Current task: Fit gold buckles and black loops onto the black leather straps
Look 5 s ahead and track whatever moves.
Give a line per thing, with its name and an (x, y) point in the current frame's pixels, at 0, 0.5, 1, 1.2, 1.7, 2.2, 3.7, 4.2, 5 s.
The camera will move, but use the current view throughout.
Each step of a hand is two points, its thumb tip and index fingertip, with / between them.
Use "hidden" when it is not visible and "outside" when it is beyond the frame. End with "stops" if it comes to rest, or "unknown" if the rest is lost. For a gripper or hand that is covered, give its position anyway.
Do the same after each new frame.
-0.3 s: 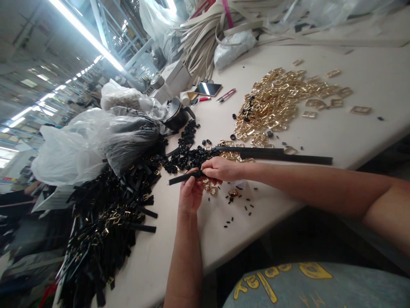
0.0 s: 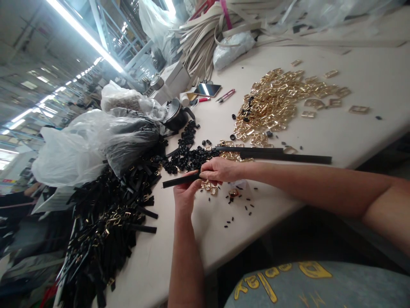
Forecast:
black leather strap: (250, 151) (250, 151) (250, 151) (250, 151) (250, 151) (250, 151) (218, 148) (211, 154) (198, 167)
left hand: (200, 180)/(195, 172) (193, 171)/(197, 172) (199, 175)/(198, 170) (197, 173)/(197, 170) (195, 171)/(198, 171) (202, 173)/(201, 173) (79, 277)/(84, 256) (128, 197)/(129, 195) (193, 170)/(191, 171)
right hand: (202, 177)/(208, 182) (204, 175)/(208, 180) (201, 174)/(206, 175) (201, 175)/(206, 178) (203, 174)/(205, 175) (209, 174)/(210, 175) (217, 147)/(222, 144) unknown

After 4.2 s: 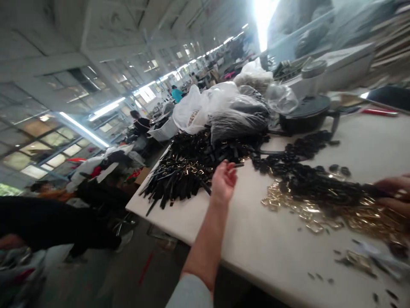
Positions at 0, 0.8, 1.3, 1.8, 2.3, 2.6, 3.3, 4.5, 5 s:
black leather strap: (371, 193) (343, 195) (344, 192) outside (367, 202) (368, 201) (374, 200) outside outside
left hand: (224, 164)/(225, 163) (309, 188)/(297, 185) (300, 183)/(290, 175) (353, 217)/(347, 212) (325, 200)/(316, 197) (319, 199)/(315, 198) (313, 197)/(312, 195) (350, 220)/(342, 213) (385, 250)/(394, 255)

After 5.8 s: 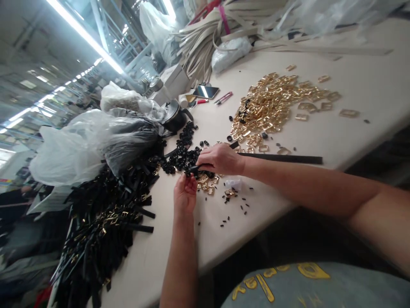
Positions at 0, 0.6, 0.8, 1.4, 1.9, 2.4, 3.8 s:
black leather strap: (213, 159) (212, 162) (213, 160) (215, 159) (207, 165) (213, 148) (212, 163)
white paper scrap: (233, 184) (233, 184) (233, 184) (233, 184) (233, 184) (231, 185) (169, 193)
black keeper loop: (188, 175) (191, 174) (192, 174) (197, 178) hidden hidden hidden
left hand: (184, 172)/(186, 174) (188, 173)/(190, 173) (191, 172)/(188, 174) (194, 177)/(193, 178) (198, 176)/(193, 175) (233, 184)/(233, 183) (191, 172)/(185, 168)
right hand: (196, 168)/(199, 166) (196, 170)/(199, 168) (197, 170)/(201, 169) (199, 173)/(205, 175) (196, 169)/(192, 165) (198, 150)/(197, 149) (197, 171)/(197, 169)

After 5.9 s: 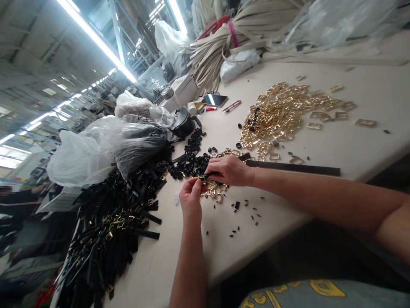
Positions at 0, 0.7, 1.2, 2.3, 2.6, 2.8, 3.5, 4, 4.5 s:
black leather strap: (224, 168) (224, 167) (224, 168) (226, 169) (220, 173) (218, 176) (214, 180) (214, 178) (214, 175)
right hand: (208, 176)/(208, 175) (207, 177)/(208, 175) (207, 179)/(208, 177) (209, 178)/(209, 177) (212, 179)/(208, 178) (216, 179)/(212, 180) (206, 184)/(216, 184) (208, 183)/(216, 183) (214, 179)/(215, 182)

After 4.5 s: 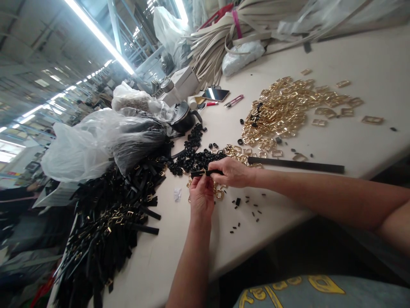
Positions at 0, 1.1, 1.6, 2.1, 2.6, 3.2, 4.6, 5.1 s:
black leather strap: (215, 172) (214, 173) (214, 176) (215, 175) (214, 173) (213, 176) (216, 161) (202, 156)
left hand: (206, 173)/(203, 173) (203, 175)/(203, 175) (206, 181)/(203, 179) (209, 180)/(203, 181) (207, 177)/(203, 175) (206, 177)/(201, 177) (209, 180)/(211, 181) (208, 176)/(209, 175)
right hand: (215, 176)/(216, 179) (209, 176)/(215, 180) (211, 181)/(215, 183) (213, 180)/(215, 184) (209, 177)/(214, 181) (213, 178)/(215, 184) (209, 171)/(209, 169) (205, 177)/(206, 177)

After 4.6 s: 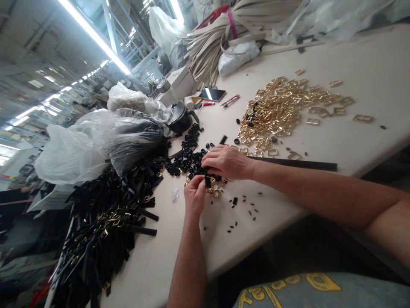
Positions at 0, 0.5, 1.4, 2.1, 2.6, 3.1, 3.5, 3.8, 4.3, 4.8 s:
black leather strap: (213, 161) (199, 156) (201, 131) (196, 141) (190, 156) (187, 164) (189, 169) stops
gold buckle: (207, 175) (204, 173) (214, 148) (209, 155) (206, 168) (206, 173) stops
black keeper loop: hidden (201, 165) (209, 140) (205, 149) (200, 164) hidden hidden hidden hidden hidden
black keeper loop: hidden hidden hidden (212, 178) (196, 176) (198, 173) (203, 175) (204, 176) (202, 179) (203, 174)
left hand: (206, 180)/(209, 181) (205, 175)/(207, 174) (231, 300)/(229, 293) (215, 181)/(214, 179) (194, 175)/(195, 177) (198, 177)/(193, 175) (204, 179)/(198, 177) (205, 181)/(201, 178) (206, 180)/(204, 174) (205, 179)/(201, 177)
right hand: (206, 170)/(206, 169) (202, 177)/(203, 177) (209, 146)/(211, 150) (207, 156)/(210, 160) (205, 170)/(209, 173) (205, 175)/(208, 178) (209, 177)/(211, 181) (209, 179)/(212, 183) (209, 181)/(208, 182) (206, 177)/(206, 180)

